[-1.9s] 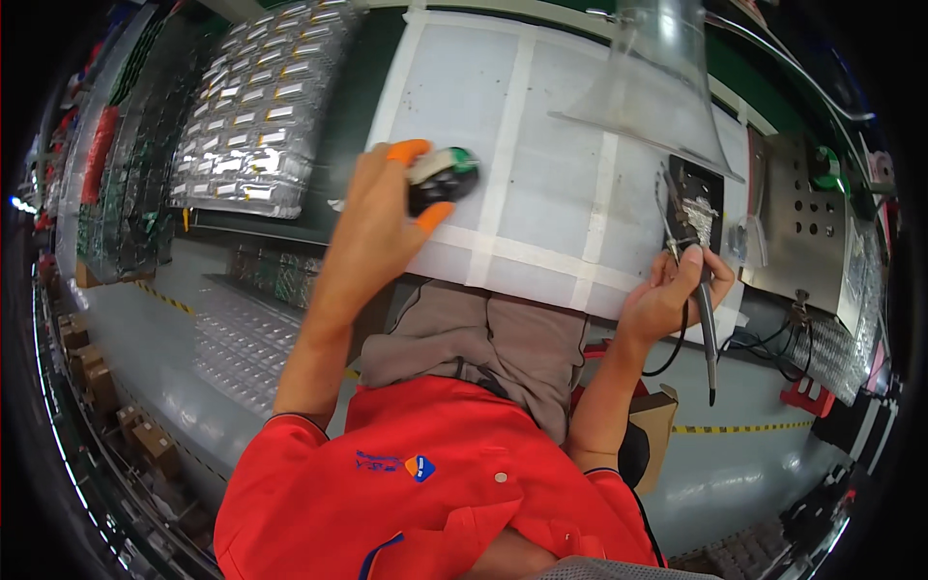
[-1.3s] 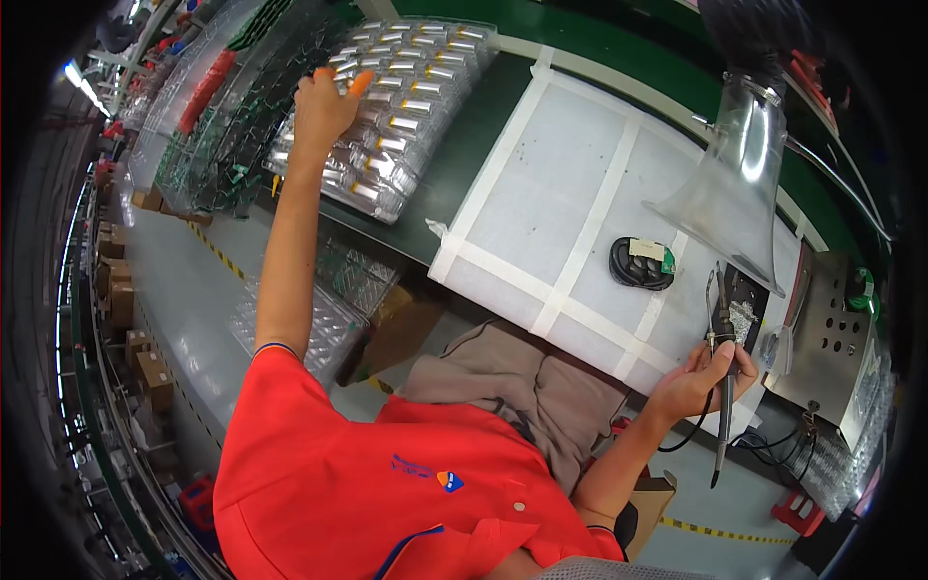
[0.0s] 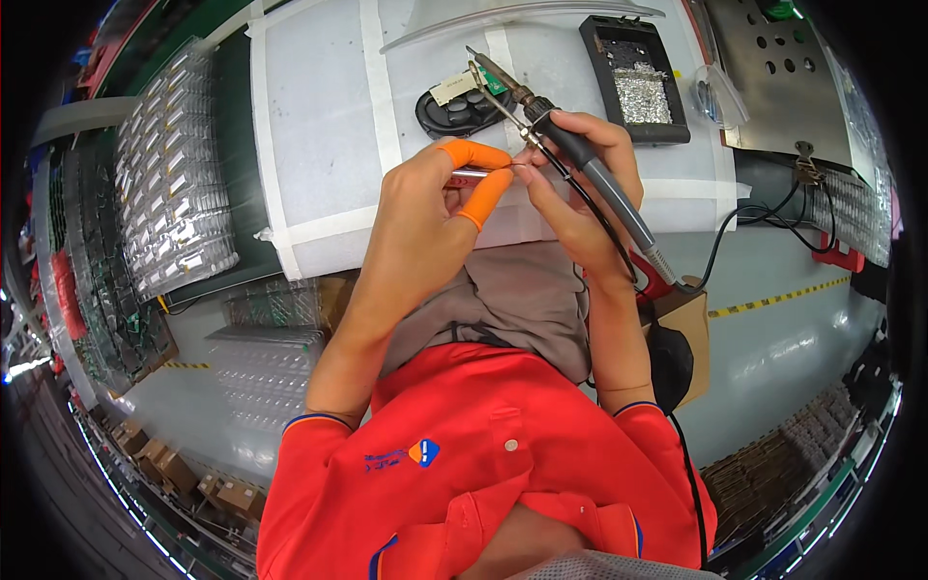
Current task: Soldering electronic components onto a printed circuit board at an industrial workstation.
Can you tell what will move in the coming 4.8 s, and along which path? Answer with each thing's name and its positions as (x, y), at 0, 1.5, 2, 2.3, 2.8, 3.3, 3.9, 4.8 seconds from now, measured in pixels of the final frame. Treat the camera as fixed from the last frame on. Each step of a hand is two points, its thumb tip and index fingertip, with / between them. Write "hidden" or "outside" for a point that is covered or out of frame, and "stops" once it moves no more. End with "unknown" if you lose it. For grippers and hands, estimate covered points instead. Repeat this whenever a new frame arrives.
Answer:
soldering iron with grey handle: (577, 152) (616, 148) stops
small silver battery with wire leads: (467, 175) (446, 104) (445, 103) (445, 102) (444, 101) (443, 103) (442, 102) (451, 101)
left hand: (496, 180)/(495, 166) (457, 103)/(462, 95) (461, 104)/(463, 98) (463, 100)/(461, 96) (464, 100)/(461, 94) (463, 99)/(458, 91) (463, 99)/(457, 89) (472, 92)/(463, 82)
right hand: (525, 173)/(553, 117) (587, 129)/(606, 128) (594, 133)/(611, 128) (589, 130)/(605, 124) (596, 132)/(611, 127) stops

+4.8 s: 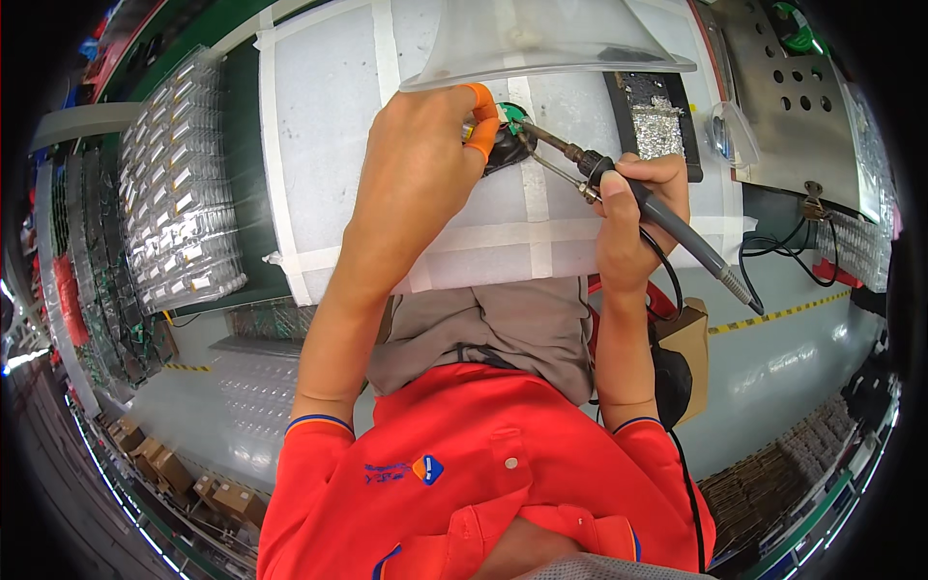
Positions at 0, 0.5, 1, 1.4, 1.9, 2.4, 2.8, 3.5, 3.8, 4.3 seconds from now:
soldering iron with grey handle: (631, 191) (630, 192) (630, 192) (629, 193) (628, 190) (627, 192) (629, 192) (642, 184) (652, 202) (656, 189)
black oval housing with green circuit board: (497, 139) (497, 139) (497, 139) (497, 139) (497, 139) (497, 139) (497, 139) (497, 139) (435, 159) hidden

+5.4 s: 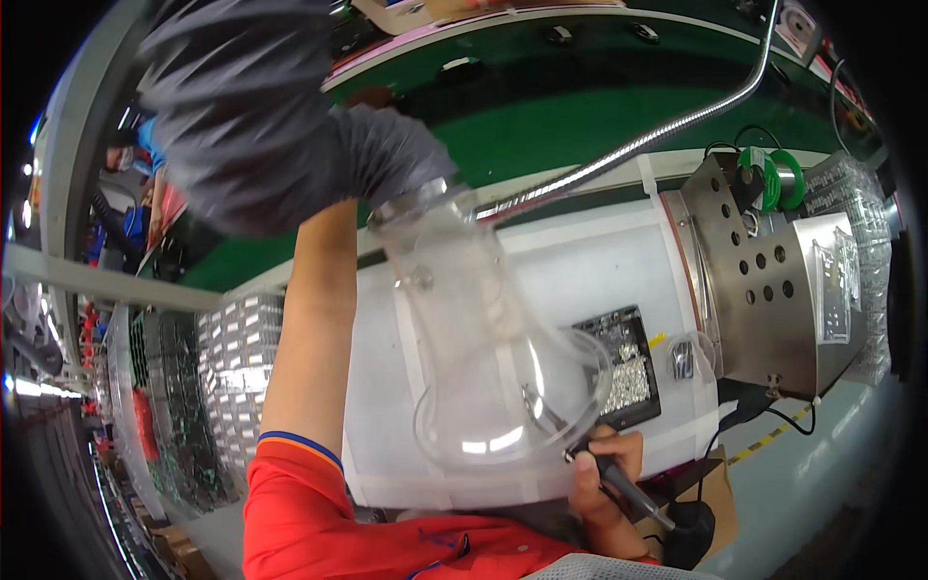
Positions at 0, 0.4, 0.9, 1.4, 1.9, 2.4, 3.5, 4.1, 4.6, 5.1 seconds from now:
soldering iron with grey handle: (597, 464) (602, 433) (619, 427) (616, 428) (602, 436) (551, 447) (555, 434) (555, 434) (585, 445) (581, 451)
black oval housing with green circuit board: hidden (354, 224) (466, 429) (474, 425) stops
small silver battery with wire leads: hidden hidden hidden hidden (194, 391) (464, 448) (479, 456) (481, 460) (464, 429) (465, 418)
left hand: (389, 128)/(387, 128) (355, 235)/(339, 218) (474, 438)/(454, 416) (222, 393)/(203, 385) (203, 380)/(197, 380) (481, 453)/(479, 444) (495, 453)/(487, 444) (499, 451)/(495, 444) (481, 414)/(483, 408) (477, 406)/(478, 399)
right hand: (576, 459)/(599, 444) (595, 423)/(610, 414) (616, 417)/(626, 414) (616, 414)/(620, 414) (600, 426)/(612, 418) (525, 455)/(538, 431) (519, 445)/(540, 415) (521, 446)/(541, 417) (569, 440)/(585, 425) (567, 438)/(582, 438)

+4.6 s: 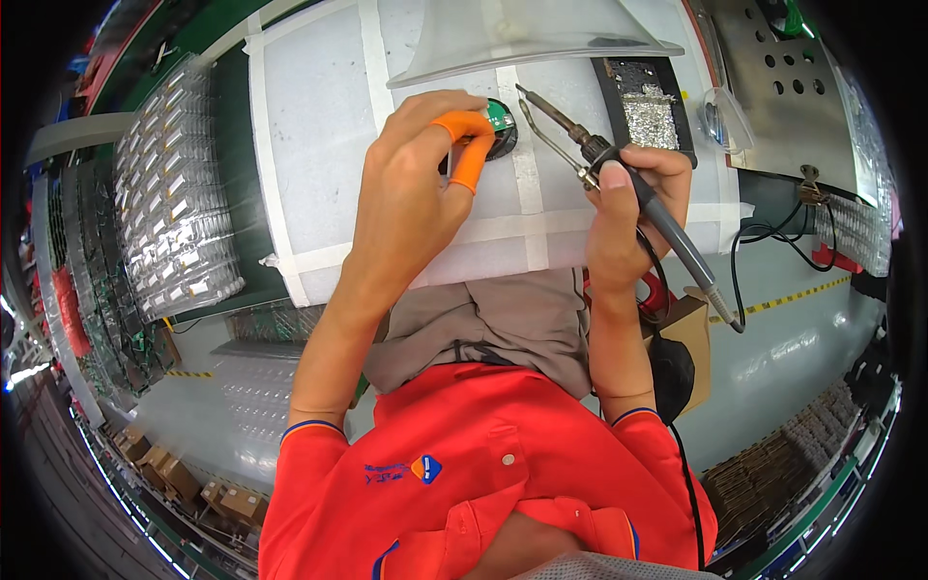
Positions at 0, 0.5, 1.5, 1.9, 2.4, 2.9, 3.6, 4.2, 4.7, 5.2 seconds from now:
soldering iron with grey handle: (626, 181) (621, 190) (622, 186) (622, 187) (620, 187) (622, 189) (618, 193) (631, 186) (643, 199) (644, 192)
black oval housing with green circuit board: (478, 136) (478, 136) (478, 136) (478, 136) (478, 136) (478, 136) (478, 136) (461, 149) (303, 41) hidden
small silver battery with wire leads: (452, 157) (450, 148) (452, 146) hidden hidden hidden hidden (423, 149) (288, 55) outside
left hand: (478, 135)/(482, 122) (468, 131)/(471, 120) (468, 140)/(471, 128) (473, 125)/(475, 119) (467, 126)/(469, 120) (476, 125)/(477, 116) (477, 127)/(474, 117) (450, 139)/(449, 131) (287, 23)/(278, 35) outside
right hand: (608, 169)/(625, 155) (601, 170)/(621, 173) (603, 168)/(623, 170) (604, 169)/(623, 172) (597, 167)/(618, 172) (600, 172)/(624, 174) (593, 172)/(614, 178) (620, 167)/(642, 172) (630, 177)/(647, 180) (633, 169)/(649, 174)

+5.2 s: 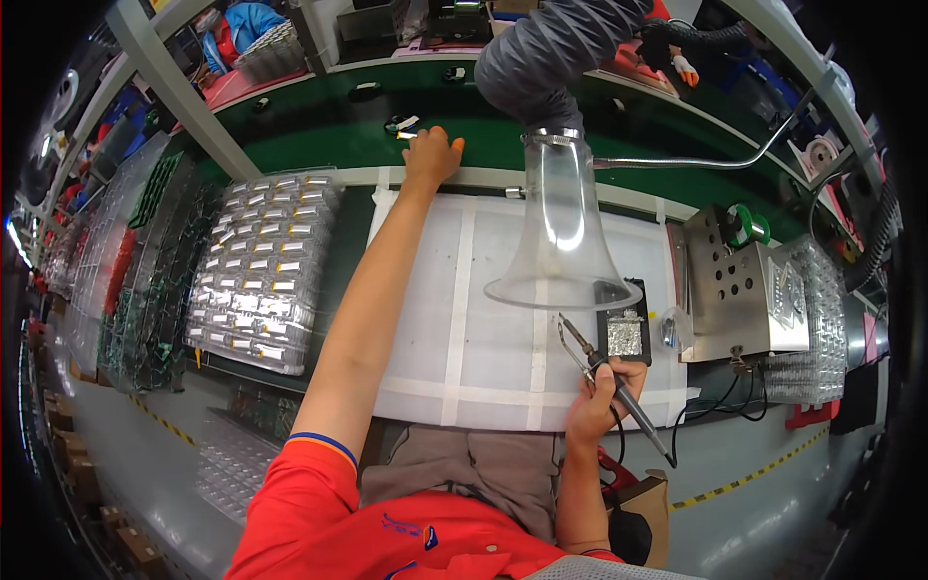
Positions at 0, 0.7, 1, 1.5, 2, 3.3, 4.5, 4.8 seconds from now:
soldering iron with grey handle: (612, 381) (601, 401) (608, 395) (615, 382) (616, 375) (624, 383) (662, 409) (648, 413)
black oval housing with green circuit board: hidden hidden hidden (404, 174) (477, 332) (513, 335) stops
left hand: (461, 144)/(441, 137) (448, 84)/(437, 77) (469, 95)/(463, 85) (417, 178)/(401, 159) (483, 347)/(471, 305) (274, 228)/(246, 211) (268, 227)/(252, 219) (269, 229)/(259, 219)
right hand: (607, 366)/(617, 370) (584, 388)/(598, 389) (597, 380)/(606, 382) (612, 366)/(619, 368) (618, 358)/(624, 360) (622, 367)/(626, 369) (678, 420)/(670, 395) (666, 422)/(655, 397)

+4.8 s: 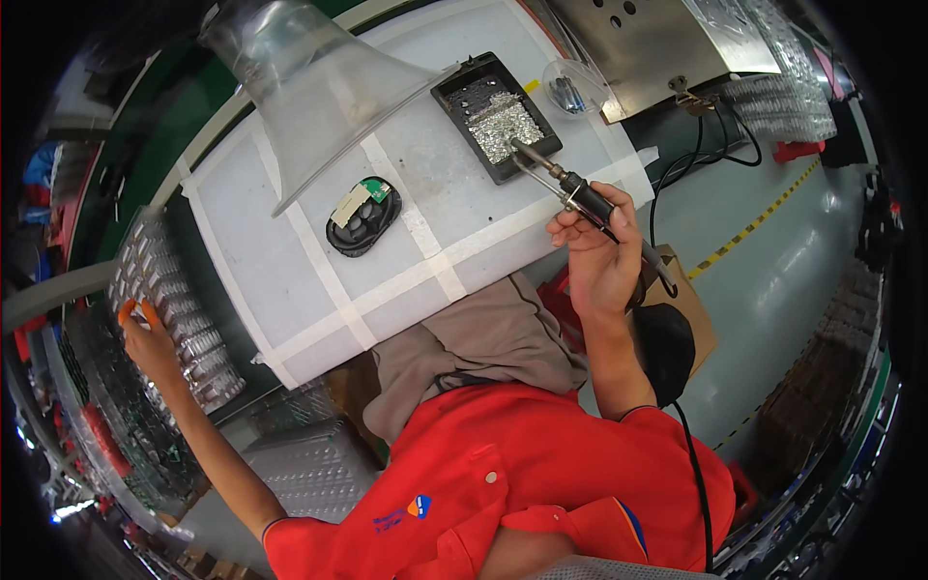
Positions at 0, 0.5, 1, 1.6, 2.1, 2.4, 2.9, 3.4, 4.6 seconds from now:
soldering iron with grey handle: (597, 209) (595, 212) (601, 208) (506, 221) (472, 222) (483, 217) (506, 202) (496, 197) (495, 203)
small silver battery with wire leads: (141, 319) (156, 282) (237, 235) (339, 254) (402, 277) (415, 268) (352, 221) (359, 220) hidden
left hand: (144, 301)/(133, 302) (162, 258)/(153, 254) (249, 234)/(240, 217) (357, 254)/(356, 237) (416, 276)/(408, 267) (426, 263)/(416, 255) (363, 214)/(357, 206) (369, 215)/(361, 208) (368, 211)/(364, 211)
right hand: (628, 213)/(597, 185) (620, 211)/(586, 185) (632, 212)/(597, 186) (508, 227)/(501, 199) (439, 250)/(450, 199) (452, 248)/(467, 198) (481, 190)/(490, 178) (463, 193)/(480, 184) (461, 199)/(478, 190)

